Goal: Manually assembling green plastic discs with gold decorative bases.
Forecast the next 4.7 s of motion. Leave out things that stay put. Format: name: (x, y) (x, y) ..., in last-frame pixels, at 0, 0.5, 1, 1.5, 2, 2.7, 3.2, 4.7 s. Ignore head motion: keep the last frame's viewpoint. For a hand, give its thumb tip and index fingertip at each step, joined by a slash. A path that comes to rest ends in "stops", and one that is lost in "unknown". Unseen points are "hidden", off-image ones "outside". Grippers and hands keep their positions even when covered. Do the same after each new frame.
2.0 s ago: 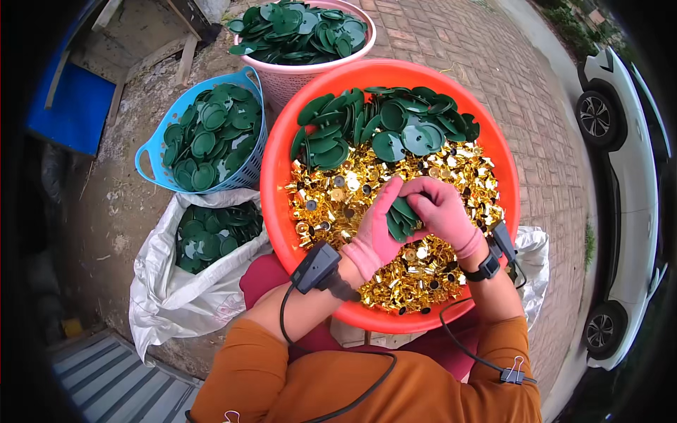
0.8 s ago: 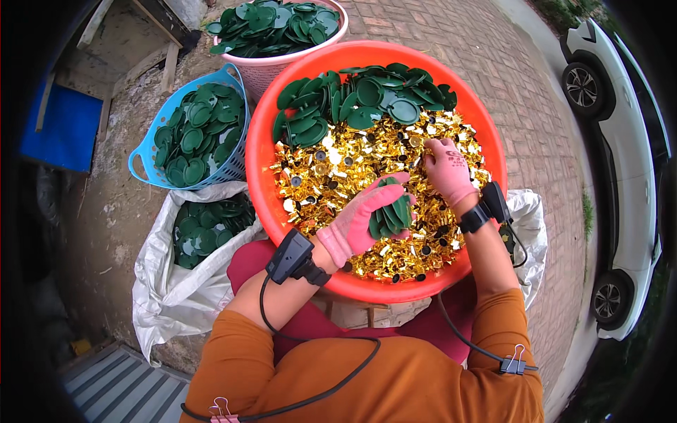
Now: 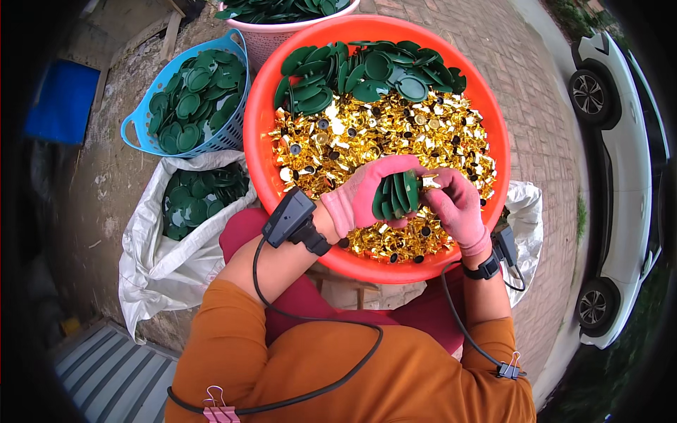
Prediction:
stack of green plastic discs: (397, 196) (417, 194) (394, 217) (405, 227) (401, 200) stops
gold decorative base: (428, 181) (425, 198) (421, 218) hidden hidden hidden hidden hidden
left hand: (406, 162)/(429, 177) (427, 208)/(426, 164) (416, 182)/(434, 213) (428, 227)/(425, 207) (400, 161)/(445, 168) (411, 170)/(414, 172) (415, 178)/(423, 182) (419, 172)/(421, 174)
right hand: (430, 193)/(435, 194) (427, 194)/(430, 203) (434, 233)/(424, 204) (421, 232)/(415, 235) (479, 214)/(487, 196) (431, 200)/(425, 183) (419, 208)/(418, 189) (448, 173)/(447, 159)

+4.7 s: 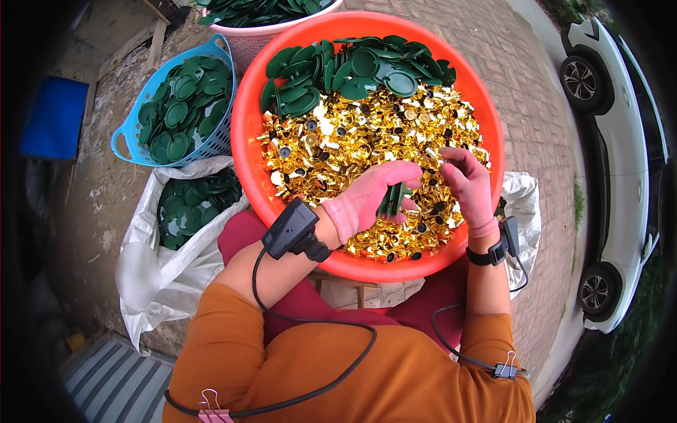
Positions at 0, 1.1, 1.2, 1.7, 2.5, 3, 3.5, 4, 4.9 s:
stack of green plastic discs: (392, 199) (389, 194) (387, 193) (411, 190) (405, 205) (390, 205) (389, 206) (369, 166) (362, 163)
gold decorative base: (435, 159) (409, 184) (408, 185) hidden hidden (414, 207) hidden hidden hidden
left hand: (412, 169)/(414, 170) (402, 158)/(412, 164) (400, 161)/(412, 167) (425, 198)/(423, 168) (421, 217)/(426, 183) (410, 170)/(428, 190) (411, 181)/(417, 166) (364, 120)/(388, 135) (356, 123)/(377, 118)
right hand: (442, 168)/(440, 154) (419, 195)/(414, 167) (413, 198)/(411, 168) (420, 197)/(418, 214) (410, 207)/(400, 219) (427, 218)/(424, 185) (400, 187)/(395, 187) (500, 203)/(509, 194) (374, 115)/(379, 104)

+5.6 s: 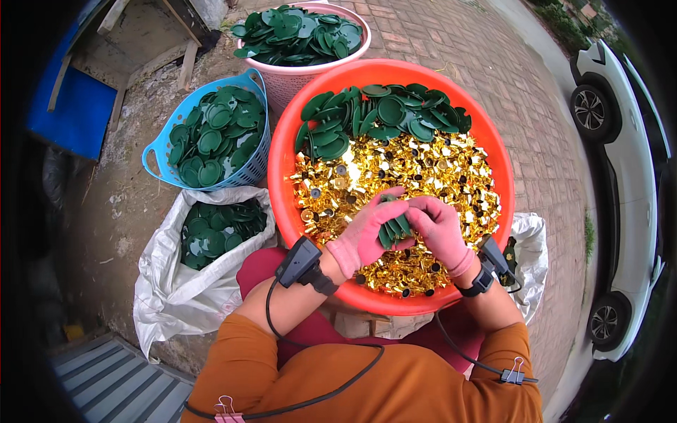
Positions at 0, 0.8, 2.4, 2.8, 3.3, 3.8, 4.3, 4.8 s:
stack of green plastic discs: (395, 227) (403, 224) (397, 236) (412, 246) (404, 238) (394, 234) (411, 242) (409, 247)
gold decorative base: hidden (424, 213) (424, 231) hidden hidden hidden hidden hidden
green plastic disc: hidden hidden (410, 234) (461, 248) (508, 261) hidden hidden hidden
left hand: (393, 199)/(403, 190) (403, 187)/(420, 196) (414, 204)/(427, 226) (422, 218)/(426, 232) (428, 216)/(431, 204) (413, 203)/(411, 204) (427, 208)/(438, 226) (430, 220)/(435, 222)
right hand: (415, 207)/(407, 210) (432, 221)/(432, 220) (430, 244)/(430, 213) (421, 246)/(421, 236) (518, 264)/(518, 259) (436, 239)/(443, 225) (436, 243)/(429, 230) (422, 246)/(426, 232)

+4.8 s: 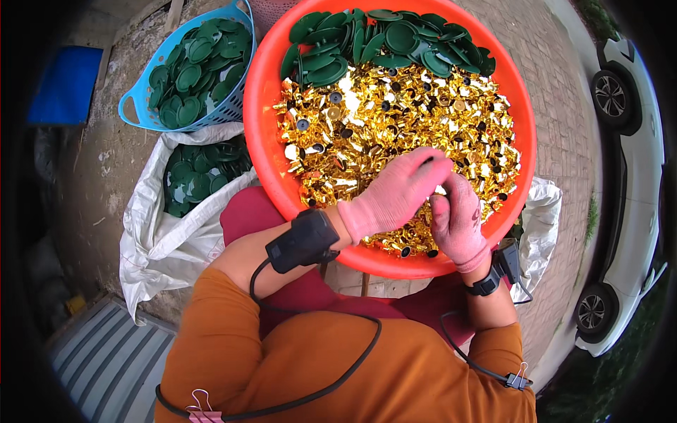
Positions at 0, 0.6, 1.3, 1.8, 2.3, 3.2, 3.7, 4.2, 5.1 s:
stack of green plastic discs: (413, 194) (410, 201) (435, 206) (396, 149) (394, 163) (371, 142) (406, 179) (399, 181) (427, 185)
green plastic disc: hidden (422, 198) (503, 229) hidden hidden hidden hidden hidden hidden
left hand: (443, 164)/(446, 168) (434, 155)/(445, 189) (447, 159)/(450, 166) (366, 88)/(439, 99) (391, 117)/(417, 125) (364, 102)/(375, 99) (411, 154)/(424, 146) (371, 132)/(444, 132) (443, 151)/(460, 155)
right hand: (430, 195)/(435, 179) (440, 216)/(440, 181) (512, 229)/(514, 220) (414, 42)/(429, 27) (414, 43)/(432, 36) (401, 55)/(403, 56) (439, 124)/(431, 119) (419, 99)/(420, 98) (447, 174)/(447, 156)

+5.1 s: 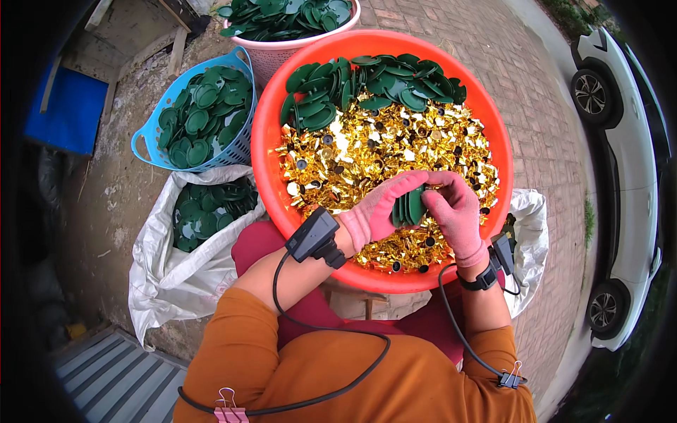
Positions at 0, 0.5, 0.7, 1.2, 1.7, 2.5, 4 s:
stack of green plastic discs: (408, 207) (409, 200) (403, 197) (408, 201) (406, 190) (402, 207) (397, 212)
left hand: (418, 176)/(435, 178) (412, 164)/(430, 167) (410, 163)/(427, 167) (421, 172)/(428, 177) (424, 204)/(414, 188) (417, 219)/(407, 199) (417, 185)/(426, 184)
right hand: (426, 196)/(424, 181) (445, 188)/(438, 172) (428, 201)/(427, 182) (429, 197)/(420, 186) (422, 205)/(410, 217) (409, 217)/(411, 231) (429, 199)/(429, 170)

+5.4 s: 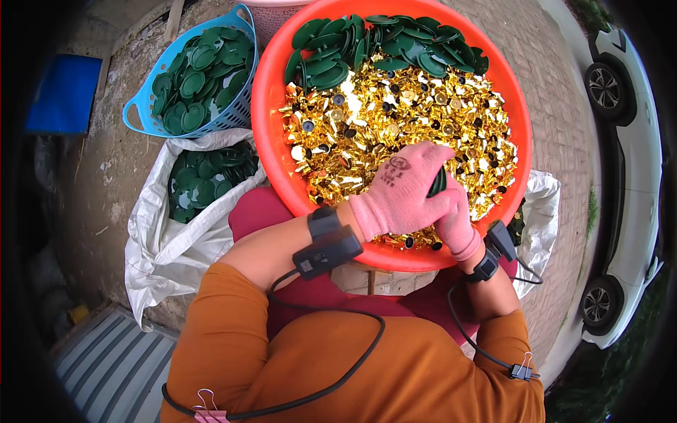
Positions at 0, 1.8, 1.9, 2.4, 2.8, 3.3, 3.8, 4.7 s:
stack of green plastic discs: (437, 182) (404, 180) (399, 175) (384, 150) (401, 152) (396, 153) (404, 150) (406, 167)
green plastic disc: hidden hidden hidden hidden hidden (457, 85) (420, 141) hidden
left hand: (451, 193)/(447, 156) (410, 135)/(434, 155) (394, 123)/(421, 138) (387, 108)/(395, 112) (400, 115)/(405, 112) (393, 112)/(403, 115) (400, 115)/(424, 111) (412, 140)/(427, 128)
right hand: (437, 182)/(421, 179) (520, 226)/(525, 229) (521, 181)/(525, 174) (440, 54)/(447, 46) (461, 77)/(456, 75) (480, 89)/(477, 91) (461, 51)/(466, 45) (430, 191)/(436, 164)

